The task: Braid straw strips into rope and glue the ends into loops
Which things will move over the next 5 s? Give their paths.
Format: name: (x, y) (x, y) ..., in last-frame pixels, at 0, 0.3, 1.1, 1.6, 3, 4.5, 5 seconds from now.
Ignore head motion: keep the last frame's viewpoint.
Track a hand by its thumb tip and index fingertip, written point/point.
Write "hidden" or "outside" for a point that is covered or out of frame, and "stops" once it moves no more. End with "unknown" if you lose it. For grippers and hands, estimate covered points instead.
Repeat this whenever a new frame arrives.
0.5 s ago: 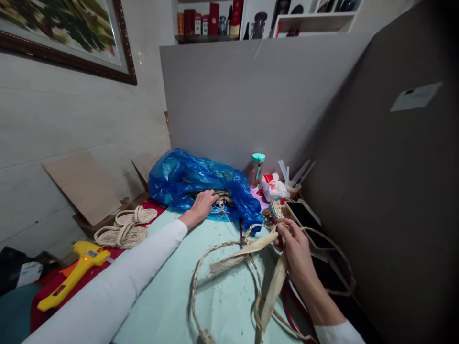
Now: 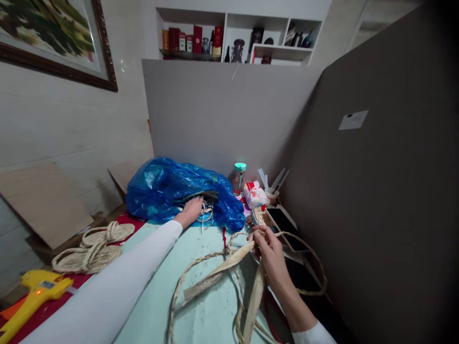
braided straw rope: (233, 237) (235, 236) (235, 236) (223, 276) (228, 228) stops
flat straw strip: (221, 269) (220, 271) (227, 256) (232, 252) (203, 260) (168, 307) (154, 295)
flat straw strip: (257, 290) (257, 294) (258, 295) (259, 292) (249, 275) (228, 262) (250, 276)
left hand: (206, 209)/(205, 202) (206, 213)/(206, 206) (205, 228)/(208, 226) (214, 250)/(214, 251) unknown
right hand: (254, 230)/(254, 232) (253, 231)/(251, 233) (262, 229)/(261, 228) (266, 228)/(266, 228) (252, 222)/(251, 218) (237, 244)/(229, 240) (241, 235)/(235, 238)

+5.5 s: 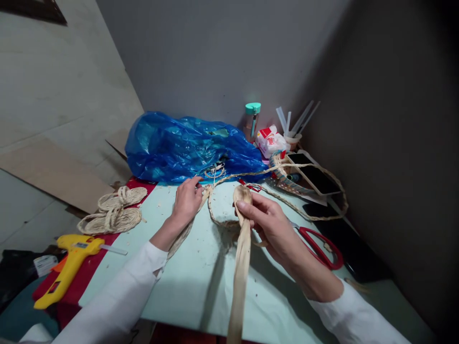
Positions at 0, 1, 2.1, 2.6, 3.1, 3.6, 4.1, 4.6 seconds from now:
flat straw strip: (184, 236) (192, 274) stops
flat straw strip: (243, 248) (245, 212) (195, 235) (209, 241) (224, 250) (231, 243) stops
left hand: (203, 186)/(206, 181) (242, 215)/(245, 224) (200, 183)/(200, 193) (224, 199)/(225, 201) (244, 219)/(240, 230) (244, 217)/(243, 225) (235, 211)/(234, 210) (233, 214)/(235, 212)
right hand: (237, 202)/(241, 210) (252, 204)/(250, 211) (248, 216)/(240, 218) (268, 196)/(254, 187) (250, 196)/(247, 203) (246, 201)/(238, 201) (230, 216)/(232, 212) (228, 217)/(236, 214)

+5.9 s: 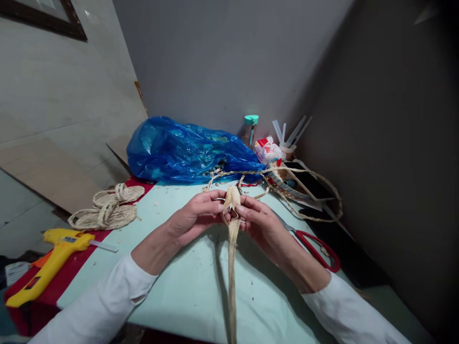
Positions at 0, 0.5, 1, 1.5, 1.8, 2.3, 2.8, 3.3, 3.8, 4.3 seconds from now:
flat straw strip: (232, 234) (228, 216) (213, 202) (217, 208) (225, 214) (228, 206) (228, 209) (228, 210) (231, 210) (249, 190)
left hand: (230, 208)/(238, 199) (228, 198)/(223, 203) (200, 176)/(192, 183) (213, 184)/(202, 190) (226, 198)/(221, 197) (234, 210)/(229, 208) (233, 216)/(230, 212) (231, 221)/(231, 218) (235, 220)/(233, 216) (254, 199)/(247, 196)
right hand: (236, 209)/(226, 203) (228, 212)/(230, 214) (235, 247)/(233, 261) (260, 183)/(259, 196) (302, 168)/(262, 178) (226, 215)/(233, 217) (229, 217)/(234, 222) (233, 220)/(236, 223) (233, 220)/(240, 224) (247, 199)/(251, 204)

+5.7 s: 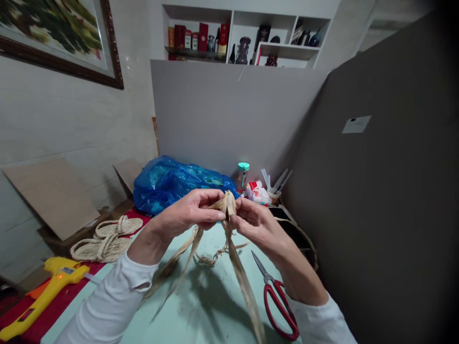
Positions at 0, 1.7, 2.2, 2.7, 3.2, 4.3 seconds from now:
flat straw strip: (229, 207) (193, 188) (236, 212) (232, 209) (233, 204) (239, 196)
left hand: (229, 216)/(230, 213) (198, 171)/(191, 179) (241, 208)/(229, 221) (236, 202)/(231, 213) (237, 197)/(235, 189) (230, 203)/(233, 216)
right hand: (228, 218)/(231, 222) (284, 211)/(279, 206) (227, 218)/(221, 200) (228, 221)/(220, 191) (234, 211)/(229, 213) (237, 202)/(231, 206)

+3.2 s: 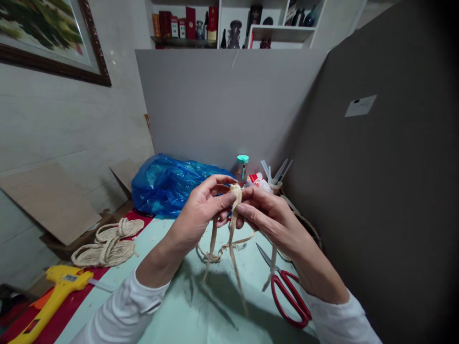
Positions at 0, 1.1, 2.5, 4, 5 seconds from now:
flat straw strip: (236, 199) (242, 190) (248, 190) (228, 190) (244, 190)
left hand: (241, 192)/(237, 183) (233, 198)/(237, 212) (243, 209)/(251, 209) (237, 195)/(239, 194) (230, 200)/(237, 197)
right hand: (238, 207)/(232, 208) (240, 197)/(234, 202) (246, 190)/(242, 195) (235, 214)/(233, 199) (243, 193)/(232, 202)

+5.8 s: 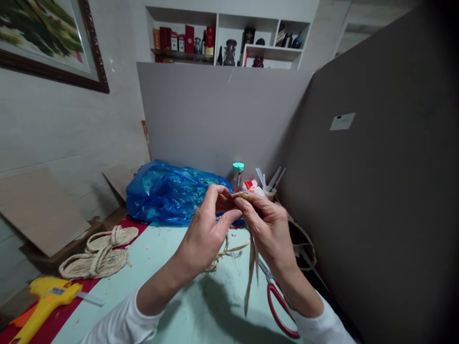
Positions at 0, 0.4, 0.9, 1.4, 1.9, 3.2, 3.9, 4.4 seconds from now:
flat straw strip: (240, 197) (233, 207) (230, 197) (210, 230) (222, 274) (224, 259) (222, 262) (227, 259)
left hand: (239, 207)/(235, 199) (234, 206)/(235, 208) (231, 200)/(232, 203) (216, 233)/(212, 237) (229, 270)/(224, 284) (222, 263)/(218, 251) (222, 266)/(223, 258) (221, 261)/(226, 257)
right hand: (239, 200)/(231, 200) (235, 208)/(229, 192) (239, 209)/(235, 194) (210, 262)/(201, 237) (224, 259)/(226, 265) (223, 262)/(220, 270) (221, 273)/(219, 284) (226, 267)/(225, 288)

